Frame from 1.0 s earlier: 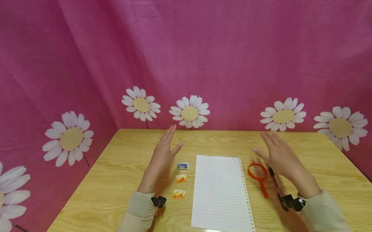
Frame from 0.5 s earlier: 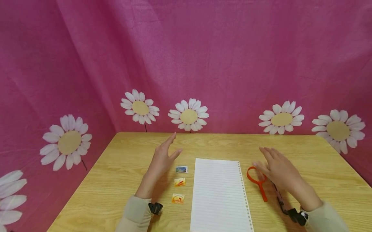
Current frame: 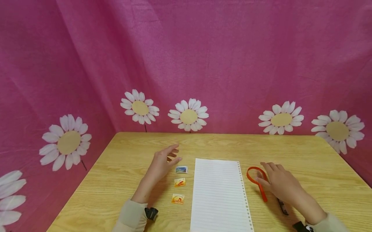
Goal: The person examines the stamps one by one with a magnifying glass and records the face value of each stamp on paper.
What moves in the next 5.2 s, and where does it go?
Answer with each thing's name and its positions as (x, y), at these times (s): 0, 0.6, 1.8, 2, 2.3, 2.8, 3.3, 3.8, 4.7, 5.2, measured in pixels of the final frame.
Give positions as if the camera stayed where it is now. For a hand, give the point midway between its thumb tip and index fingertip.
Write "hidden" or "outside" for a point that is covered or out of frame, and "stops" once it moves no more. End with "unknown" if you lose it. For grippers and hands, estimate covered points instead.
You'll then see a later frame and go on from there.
orange magnifying glass: (259, 180) (259, 180) (257, 180) (257, 179) (257, 179) (258, 180) (258, 180) (255, 180) (240, 186) (231, 187)
left hand: (183, 150) (181, 175) (177, 193) stops
right hand: (257, 170) (260, 187) (262, 190) (263, 191) (265, 189) (268, 188) (270, 190) (268, 190) (255, 192) (248, 191)

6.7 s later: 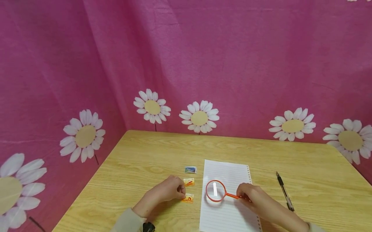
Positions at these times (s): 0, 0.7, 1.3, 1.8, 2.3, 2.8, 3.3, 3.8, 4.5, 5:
orange magnifying glass: (221, 193) (212, 195) (206, 197) (203, 197) (202, 197) (202, 197) (202, 198) (205, 198) (216, 197) (227, 197)
right hand: (238, 194) (230, 195) (223, 197) (220, 197) (219, 197) (220, 198) (220, 198) (223, 198) (234, 198) (244, 198)

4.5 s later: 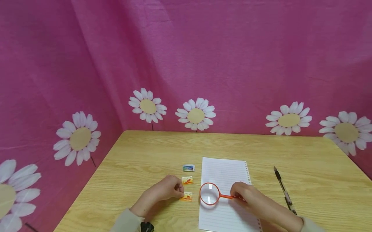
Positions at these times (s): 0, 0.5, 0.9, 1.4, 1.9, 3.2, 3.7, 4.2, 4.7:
orange magnifying glass: (214, 195) (225, 194) (234, 192) (246, 191) (254, 190) (268, 179) (268, 176) (267, 178) (264, 179)
right hand: (232, 195) (242, 194) (251, 195) (263, 195) (270, 196) (280, 190) (278, 187) (278, 187) (270, 191)

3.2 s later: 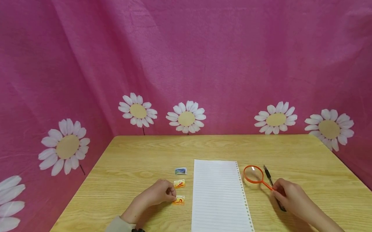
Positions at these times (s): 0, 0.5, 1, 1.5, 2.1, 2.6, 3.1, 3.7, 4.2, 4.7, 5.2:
left hand: (178, 196) (178, 196) (178, 196) (178, 195) (179, 195) (180, 194) (184, 194) (190, 202) (194, 213) (195, 216) (196, 217)
right hand: (270, 188) (268, 184) (267, 184) (260, 189) (258, 193) (258, 188) (262, 181) (265, 173) (266, 170) (266, 170) (263, 168)

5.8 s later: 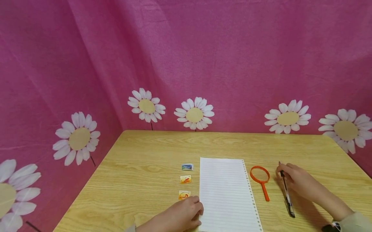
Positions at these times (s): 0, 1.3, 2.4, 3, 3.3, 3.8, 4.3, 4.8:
black pen: (287, 190) (281, 160) (277, 179) (255, 178) (247, 177) (236, 176) (225, 173) (218, 171)
right hand: (279, 172) (273, 169) (256, 176) (240, 177) (235, 178) (226, 178) (219, 177) (213, 176)

